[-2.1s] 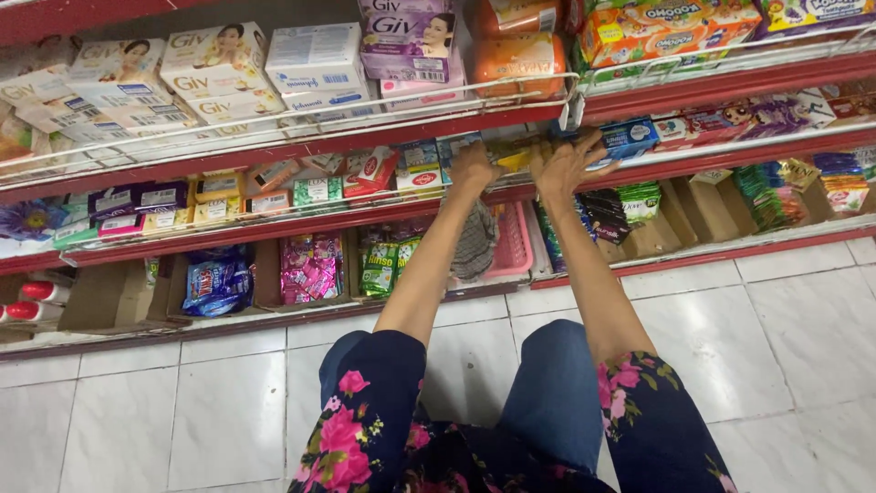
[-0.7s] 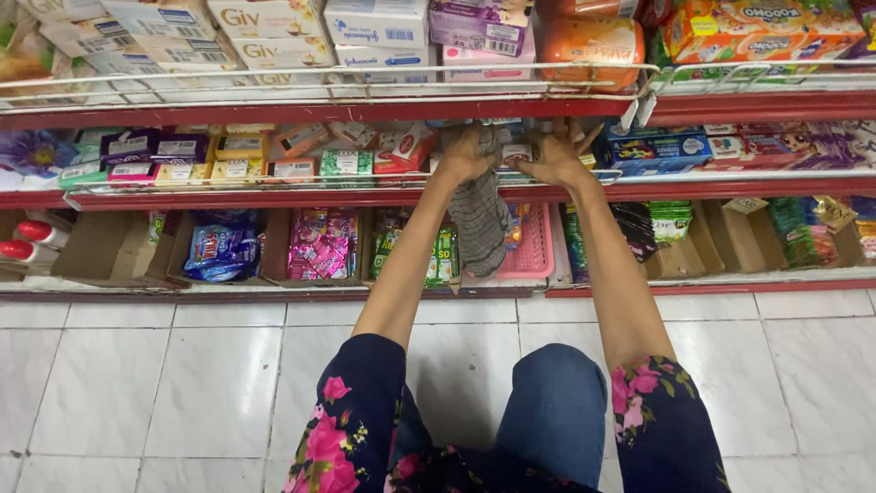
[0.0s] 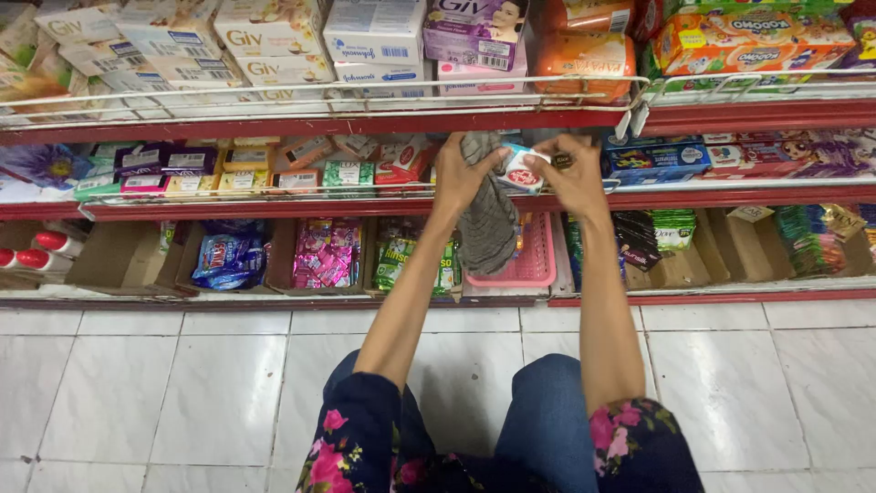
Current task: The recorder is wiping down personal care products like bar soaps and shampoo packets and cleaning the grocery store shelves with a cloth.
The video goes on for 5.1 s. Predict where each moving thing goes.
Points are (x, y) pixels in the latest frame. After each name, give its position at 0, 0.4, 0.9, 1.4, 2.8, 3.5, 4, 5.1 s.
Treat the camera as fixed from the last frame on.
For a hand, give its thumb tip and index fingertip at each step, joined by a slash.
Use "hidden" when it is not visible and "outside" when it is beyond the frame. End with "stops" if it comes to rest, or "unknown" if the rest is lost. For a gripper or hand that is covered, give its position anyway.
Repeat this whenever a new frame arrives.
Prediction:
gray cleaning cloth: (486, 216) (496, 260) (499, 320) (457, 343) (509, 376) (485, 358) (479, 341) (458, 263)
blue and white Lifebuoy soap bar: (521, 167) (510, 237) (478, 322) (475, 402) (564, 390) (500, 310) (490, 308) (520, 194)
left hand: (505, 157)/(478, 132) (439, 189)/(463, 184) (484, 258)/(474, 234) (459, 263)/(477, 271) (499, 279)/(504, 313) (515, 289)/(504, 281) (477, 237)/(494, 258) (484, 171)/(479, 171)
right hand: (521, 165)/(532, 157) (531, 217)/(532, 220) (499, 252)/(515, 251) (484, 281)/(530, 263) (510, 285)/(514, 265) (512, 254)/(513, 251) (496, 256)/(504, 247) (524, 169)/(535, 182)

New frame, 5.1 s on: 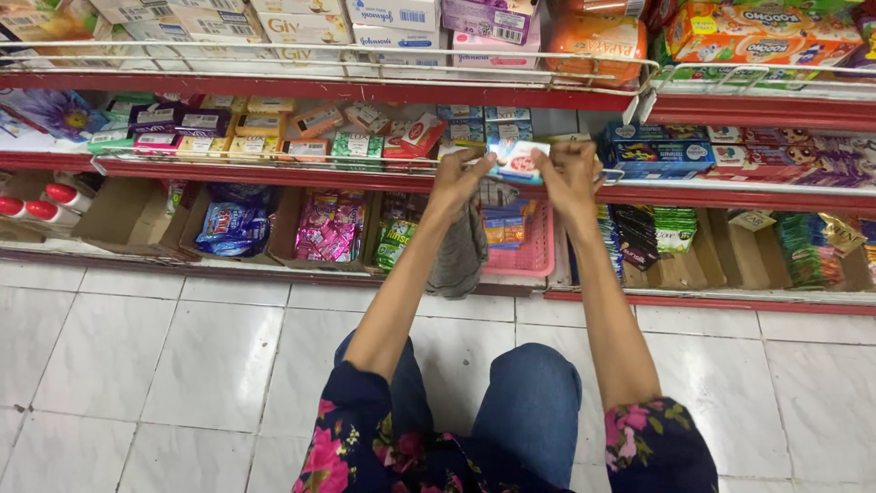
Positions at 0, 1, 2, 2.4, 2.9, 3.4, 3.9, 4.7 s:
gray cleaning cloth: (460, 246) (459, 235) (440, 229) (439, 230) (434, 233) (439, 236) (458, 230) (502, 269)
yellow and white Lifebuoy soap bar: (450, 152) (450, 152) (450, 152) (450, 152) (447, 135) (437, 135) (471, 167) (565, 205)
left hand: (491, 157)/(486, 158) (499, 146)/(488, 149) (455, 143)/(451, 123) (460, 153)/(462, 136) (448, 140)/(450, 120) (448, 129)/(448, 112) (437, 135)/(450, 139) (525, 199)/(525, 165)
right hand: (529, 156)/(540, 171) (527, 139)/(558, 128) (525, 136)/(543, 123) (471, 149)/(479, 134) (462, 151)/(474, 123) (458, 138)/(461, 126) (492, 144)/(498, 152) (538, 182)/(531, 198)

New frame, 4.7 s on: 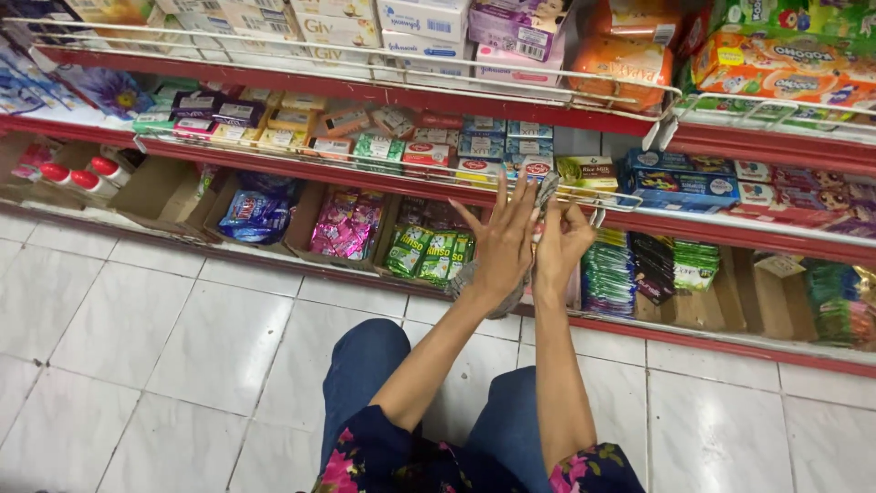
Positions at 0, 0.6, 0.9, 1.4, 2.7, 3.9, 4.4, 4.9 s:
gray cleaning cloth: (504, 281) (512, 290) (503, 290) (535, 292) (484, 283) (410, 255) (406, 255) (401, 263)
yellow and white Lifebuoy soap bar: (534, 215) (562, 243) (595, 252) (626, 257) (546, 209) (427, 220) (435, 205) (454, 193)
left hand: (534, 215)/(537, 181) (546, 217)/(543, 219) (572, 245)/(570, 266) (624, 249)/(613, 254) (529, 215)/(537, 174) (411, 198)/(421, 222) (421, 208)/(438, 204) (434, 174)/(452, 192)
right hand: (549, 200)/(539, 215) (589, 216)/(579, 237) (630, 226)/(613, 250) (676, 248)/(646, 264) (582, 196)/(559, 214) (429, 193)/(432, 222) (421, 190)/(438, 207) (454, 161)/(461, 191)

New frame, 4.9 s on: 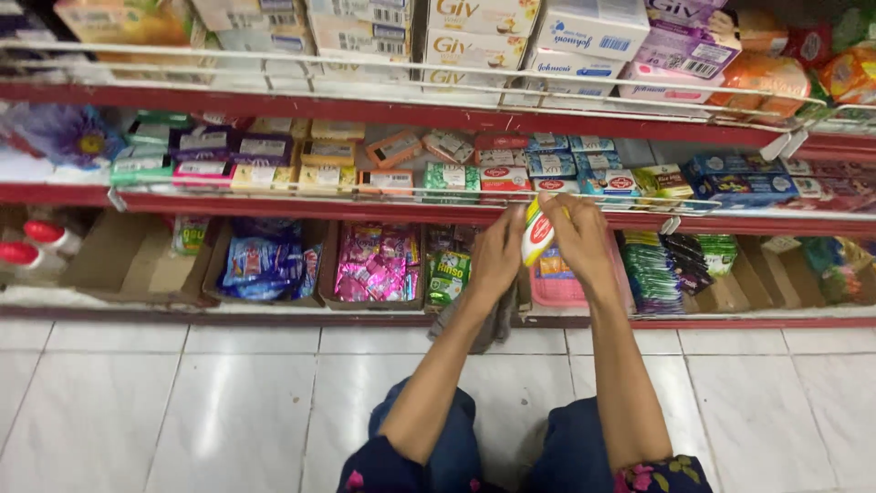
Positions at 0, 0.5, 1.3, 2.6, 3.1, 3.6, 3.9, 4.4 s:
gray cleaning cloth: (486, 312) (506, 267) (489, 283) (466, 275) (480, 273) (485, 270) (490, 282) (518, 282)
yellow and white Lifebuoy soap bar: (539, 230) (571, 166) (554, 175) (564, 184) hidden hidden hidden hidden
red and white Lifebuoy soap bar: (504, 178) (504, 178) (504, 178) (502, 169) (522, 166) (552, 176) (553, 183) (604, 183)
left hand: (522, 212)/(527, 227) (553, 177)/(539, 183) (507, 165)/(488, 164) (478, 174)/(472, 168) (494, 160)/(487, 144) (501, 163)/(505, 167) (500, 139)/(502, 141) (546, 150)/(546, 133)
right hand: (544, 197)/(546, 227) (591, 145)/(587, 156) (571, 161)/(574, 159) (498, 172)/(514, 153) (522, 156)/(531, 147) (569, 153)/(568, 153) (559, 159)/(564, 157) (617, 158)/(612, 159)

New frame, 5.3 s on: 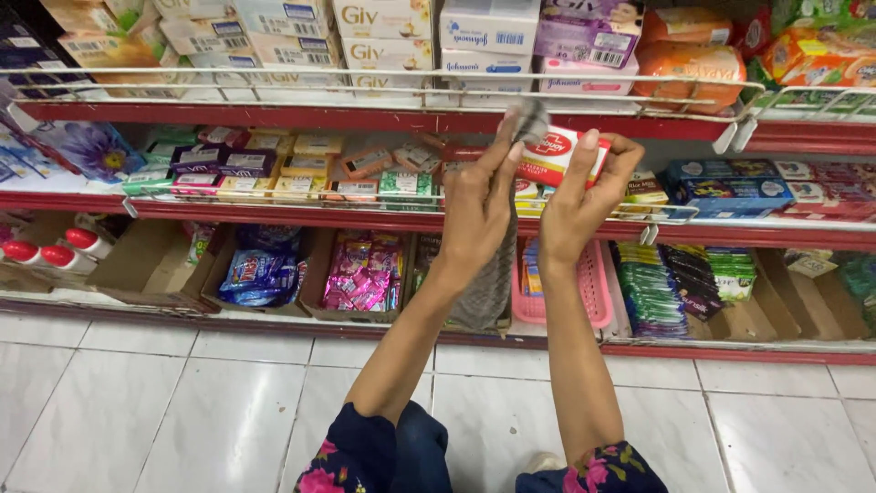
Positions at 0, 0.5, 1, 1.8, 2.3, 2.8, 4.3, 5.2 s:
gray cleaning cloth: (490, 267) (502, 293) (498, 279) (472, 268) (459, 251) (466, 263) (443, 274) (412, 270)
red and white Lifebuoy soap bar: (560, 155) (596, 146) (582, 167) (500, 158) (496, 147) (535, 162) (491, 126) (477, 182)
left hand: (516, 149)/(521, 131) (558, 169)/(561, 112) (573, 179)/(588, 132) (480, 135)/(498, 125) (455, 127)/(459, 106) (524, 160)/(535, 115) (503, 179)/(490, 122) (453, 207)/(467, 164)
right hand: (589, 137)/(592, 140) (629, 136)/(620, 137) (617, 150)/(594, 146) (467, 172)/(505, 100) (473, 179)/(516, 107) (502, 170)/(604, 81) (497, 145)/(499, 136) (486, 204)/(490, 164)

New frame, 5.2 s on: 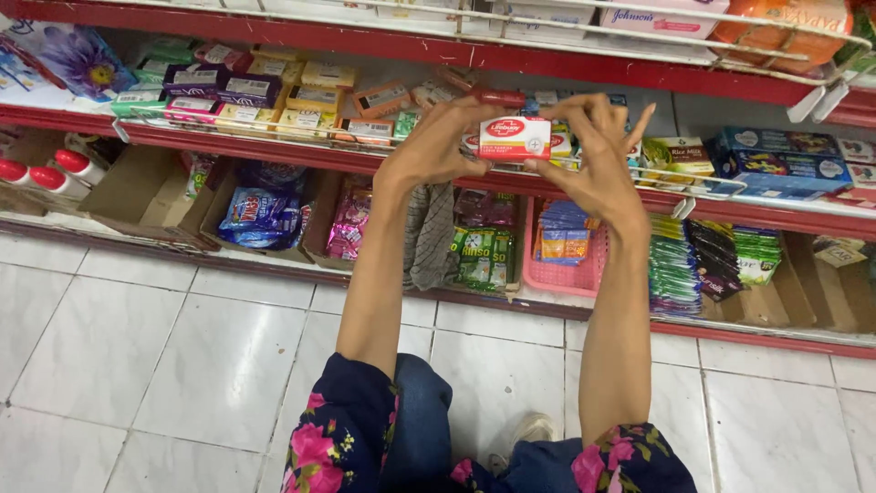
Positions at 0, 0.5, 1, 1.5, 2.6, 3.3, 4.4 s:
gray cleaning cloth: (430, 233) (435, 231) (428, 230) (437, 234) (422, 229) (419, 216) (443, 179)
red and white Lifebuoy soap bar: (515, 138) (502, 115) (474, 121) (506, 139) (493, 144) stops
green Lux soap bar: (407, 126) (407, 126) (407, 126) (407, 126) (407, 126) (437, 112) (432, 61)
left hand: (482, 165)/(505, 115) (480, 143)/(483, 103) (452, 142)/(456, 105) (479, 157)/(486, 125) (410, 115)/(407, 113) (418, 80)/(415, 115) (417, 114)/(393, 103)
right hand: (524, 168)/(536, 119) (518, 142)/(527, 95) (505, 147)/(506, 132) (523, 125)/(518, 117) (492, 131)/(492, 132) (453, 138)/(462, 115) (423, 137)/(433, 133)

